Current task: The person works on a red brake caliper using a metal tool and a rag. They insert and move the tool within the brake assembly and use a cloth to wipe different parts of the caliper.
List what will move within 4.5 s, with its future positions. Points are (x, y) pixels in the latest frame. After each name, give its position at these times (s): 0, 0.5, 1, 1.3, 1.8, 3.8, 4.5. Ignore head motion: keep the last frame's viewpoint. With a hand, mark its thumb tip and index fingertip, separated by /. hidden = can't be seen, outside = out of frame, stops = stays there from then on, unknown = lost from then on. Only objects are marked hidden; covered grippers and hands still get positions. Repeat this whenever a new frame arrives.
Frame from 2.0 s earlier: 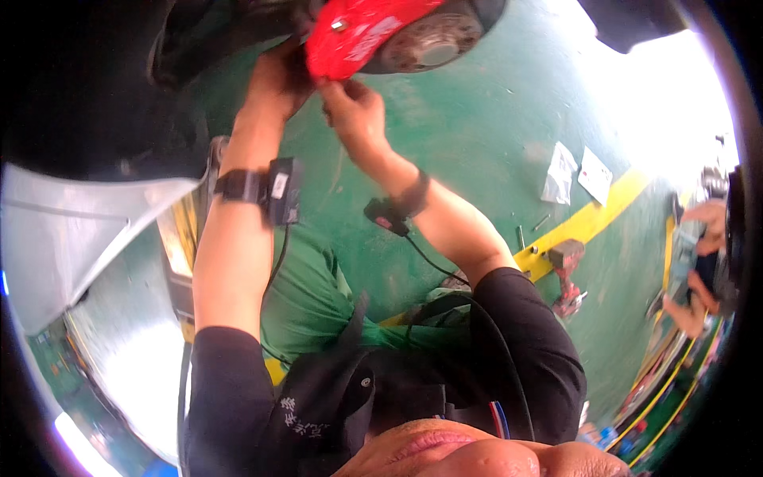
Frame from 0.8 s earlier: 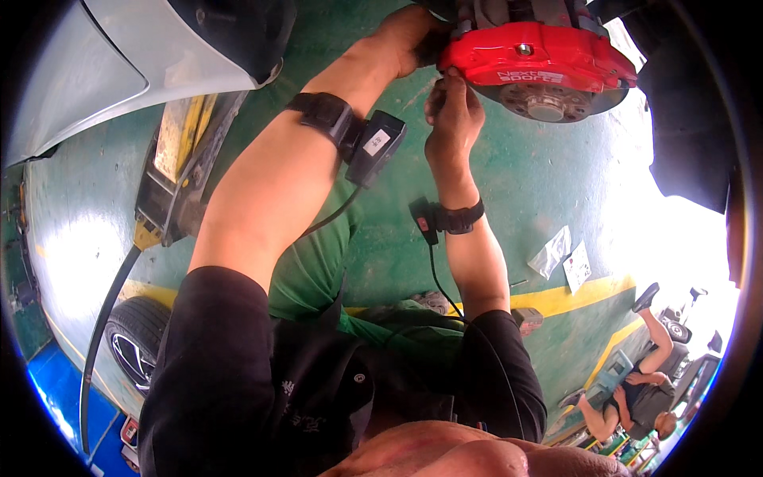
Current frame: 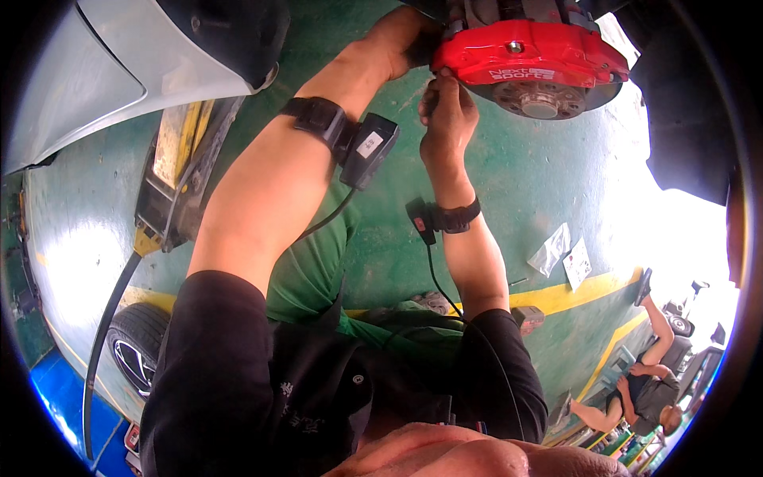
left hand: (436, 25)/(448, 30) (436, 23)/(448, 28) (433, 22)/(445, 25) (432, 29)/(441, 30) (431, 56)/(441, 44) (422, 47)/(422, 41) (369, 22)/(379, 3)
right hand: (448, 70)/(433, 80) (446, 71)/(433, 82) (445, 70)/(429, 80) (444, 68)/(430, 82) (443, 72)/(430, 77) (430, 68)/(418, 78) (417, 64)/(405, 81)

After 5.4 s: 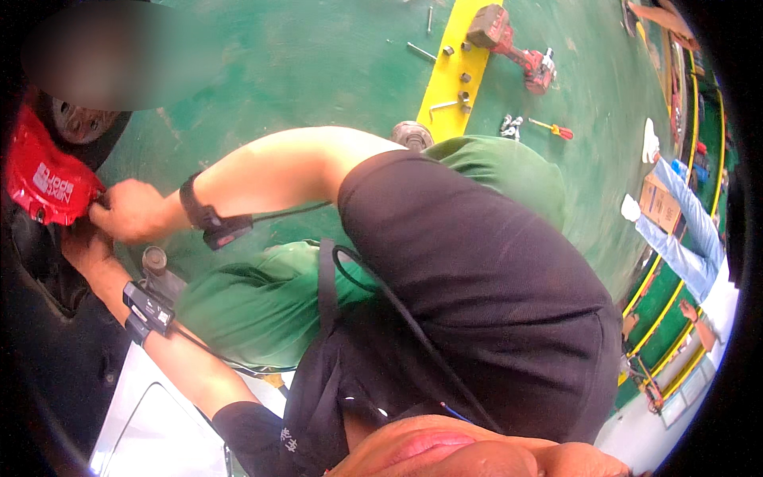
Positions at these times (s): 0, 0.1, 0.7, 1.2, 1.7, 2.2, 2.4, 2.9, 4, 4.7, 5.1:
silver L-shaped hex key: (442, 106) (442, 106) (442, 106) (442, 106) hidden hidden hidden hidden (83, 250) (99, 224) (103, 217)
left hand: (78, 210)/(78, 193) (80, 215)/(80, 201) (60, 213)/(63, 189) (80, 183)/(83, 159) (96, 162)/(103, 145) (90, 172)/(90, 161) (86, 177)/(86, 165) (93, 167)/(99, 161) (123, 142)/(123, 134) (108, 146)/(111, 130) (127, 136)/(127, 133)
right hand: (98, 213)/(119, 217) (98, 216)/(116, 223) (147, 173)/(164, 180) (160, 88)/(171, 90) (412, 70)/(421, 60) (439, 105)/(445, 92) (441, 110)/(447, 98) (439, 114)/(443, 101) (108, 192)/(105, 185) (133, 177)/(126, 168) (138, 180)/(133, 167)

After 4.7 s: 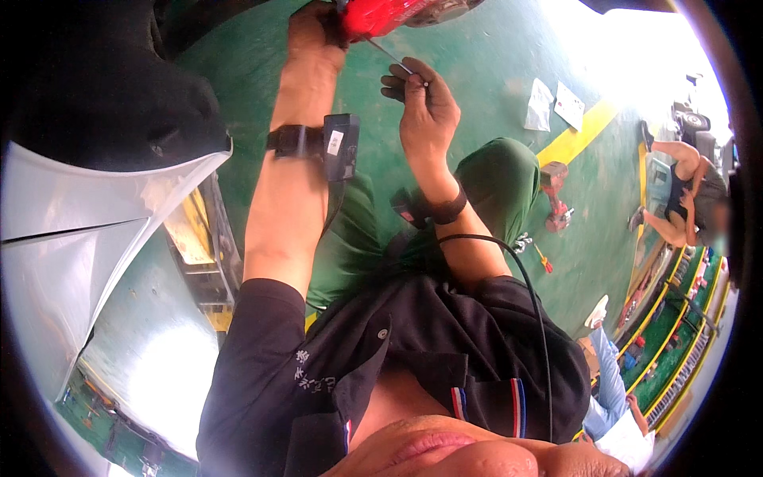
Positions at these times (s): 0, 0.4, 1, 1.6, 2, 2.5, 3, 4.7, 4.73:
silver L-shaped hex key: (397, 62) (395, 62) (380, 69) (380, 63) (381, 67) (380, 70) (386, 69) (379, 69) (379, 69)
left hand: (333, 14)/(344, 10) (342, 27)/(337, 24) (315, 10)/(327, 3) (346, 23)/(346, 22) (344, 22)/(346, 23) (345, 25)/(336, 21) stops
right hand: (415, 74)/(406, 61) (407, 77)/(402, 65) (388, 82)/(374, 84) (389, 70)/(382, 76) (390, 68)/(380, 76) (381, 66)/(379, 80) (393, 78)/(396, 65) (383, 70)/(384, 73) (385, 68)/(383, 74)

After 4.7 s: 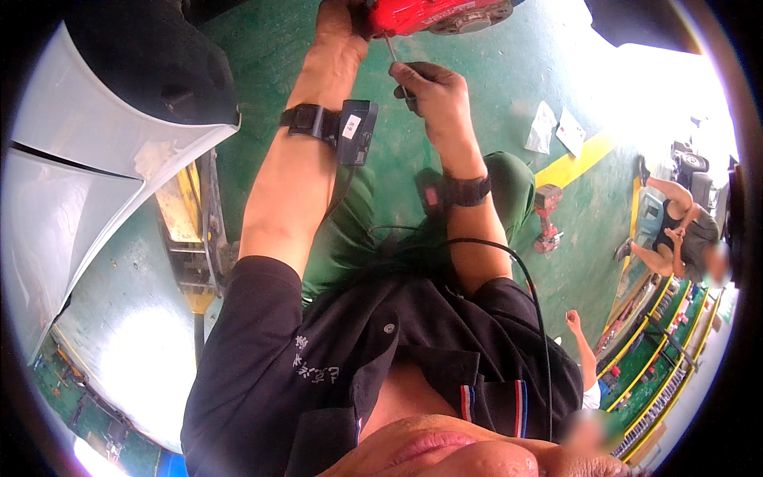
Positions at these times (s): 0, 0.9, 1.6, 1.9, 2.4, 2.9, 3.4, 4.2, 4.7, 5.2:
left hand: (371, 23)/(361, 19) (362, 9)/(368, 10) outside/(358, 2) (359, 5)/(355, 7) (358, 6)/(359, 2) outside outside (360, 2)/(359, 7) outside (353, 2)/outside
right hand: (401, 67)/(398, 73) (405, 61)/(390, 76) (404, 68)/(410, 67) (403, 70)/(413, 71) (414, 82)/(418, 76) (412, 80)/(411, 77) (419, 73)/(407, 72) (428, 76)/(407, 75) (405, 86)/(417, 83) (419, 78)/(396, 90)

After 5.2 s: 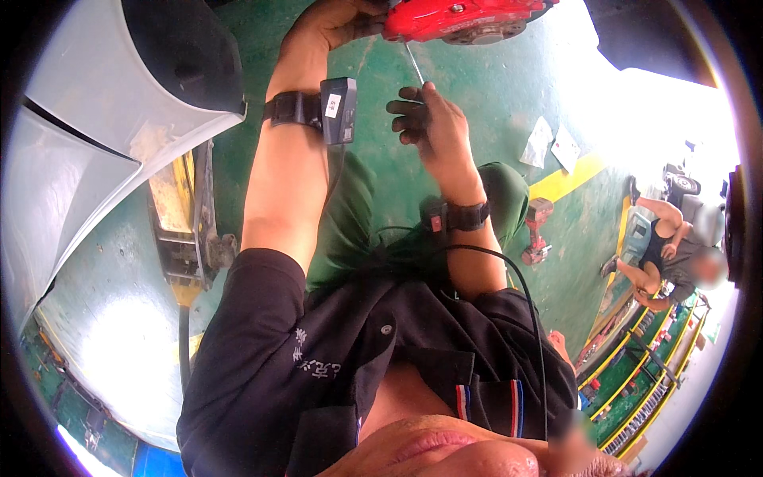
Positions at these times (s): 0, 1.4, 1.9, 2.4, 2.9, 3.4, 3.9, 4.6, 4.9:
silver L-shaped hex key: (417, 72) (409, 74) (415, 70) (412, 74) (414, 75) (425, 77) (539, 45) stops
left hand: (372, 3)/(383, 1) (374, 1)/(383, 4) outside/(387, 6) (380, 2)/(388, 5) (383, 1)/(392, 6) outside outside outside outside
right hand: (429, 85)/(405, 95) (442, 85)/(415, 91) (417, 92)/(424, 91) (411, 93)/(414, 101) (423, 86)/(403, 103) (444, 94)/(422, 106) (542, 68)/(531, 71) (544, 63)/(534, 68) (550, 62)/(547, 64)

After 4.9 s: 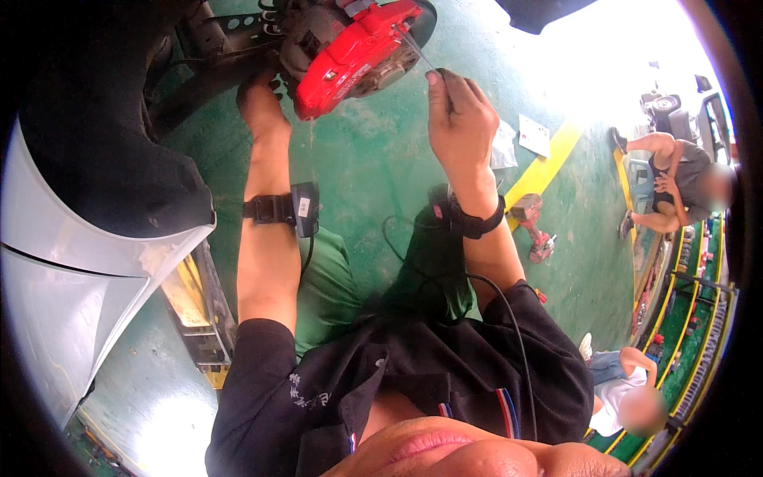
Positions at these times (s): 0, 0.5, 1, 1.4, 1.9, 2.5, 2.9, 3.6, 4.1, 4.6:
left hand: (268, 71)/(270, 64) outside outside (332, 1)/outside outside outside/(357, 1) outside/(359, 0) outside outside/(361, 0) outside
right hand: (437, 76)/(439, 78) (431, 73)/(415, 77) (401, 114)/(415, 72) (441, 68)/(419, 82) (420, 94)/(433, 87) (415, 92)/(431, 70) (417, 86)/(433, 69) (460, 69)/(427, 78) (424, 90)/(440, 79) (440, 70)/(421, 87)

